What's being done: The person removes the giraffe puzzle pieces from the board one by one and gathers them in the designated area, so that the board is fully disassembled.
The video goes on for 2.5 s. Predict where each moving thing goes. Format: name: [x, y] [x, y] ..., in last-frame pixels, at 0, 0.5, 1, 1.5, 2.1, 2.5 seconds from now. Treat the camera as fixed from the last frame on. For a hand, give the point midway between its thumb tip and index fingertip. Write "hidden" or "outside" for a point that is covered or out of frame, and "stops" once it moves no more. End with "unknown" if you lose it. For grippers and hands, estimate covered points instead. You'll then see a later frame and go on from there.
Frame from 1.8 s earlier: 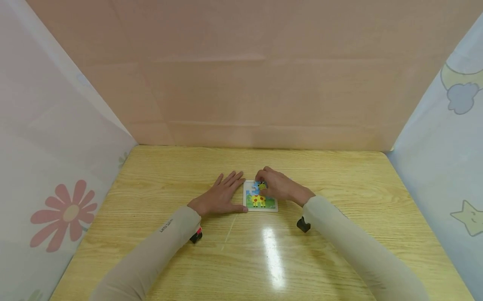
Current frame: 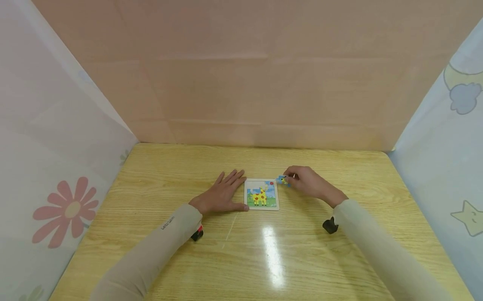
giraffe head puzzle piece: [283, 180] [297, 180] stops
right hand: [290, 180] [305, 181] [308, 181] [306, 181] [306, 181] [300, 179]

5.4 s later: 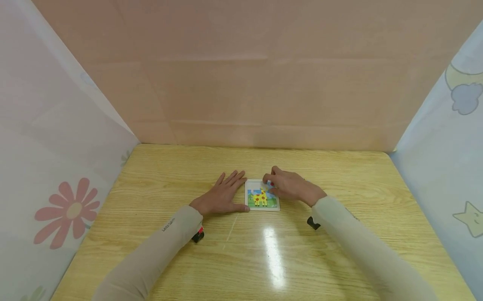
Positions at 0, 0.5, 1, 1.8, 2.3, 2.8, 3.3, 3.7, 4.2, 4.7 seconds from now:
sky puzzle piece with red dot: [270, 184] [270, 184] [271, 183] [276, 180] [291, 182] [310, 183] [315, 183] [314, 183] [313, 183] hidden
right hand: [271, 190] [270, 189] [270, 188] [278, 181] [296, 181] [313, 181] [319, 182] [318, 182] [316, 182] [286, 183]

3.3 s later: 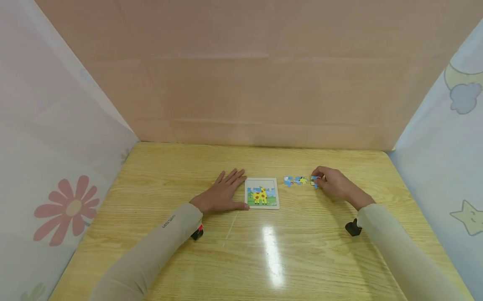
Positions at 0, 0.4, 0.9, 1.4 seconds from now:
right hand: [318, 180] [317, 180] [315, 180] [286, 182]

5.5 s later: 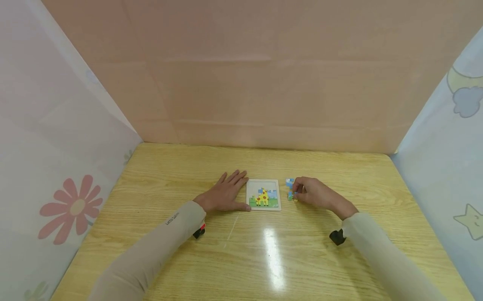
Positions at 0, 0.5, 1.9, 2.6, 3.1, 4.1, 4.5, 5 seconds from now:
giraffe body puzzle piece: [263, 195] [263, 195] [263, 193] [262, 194] [273, 194] [309, 196] stops
right hand: [299, 197] [292, 195] [265, 196] [266, 192] [279, 191] [315, 195] [312, 194] [311, 194]

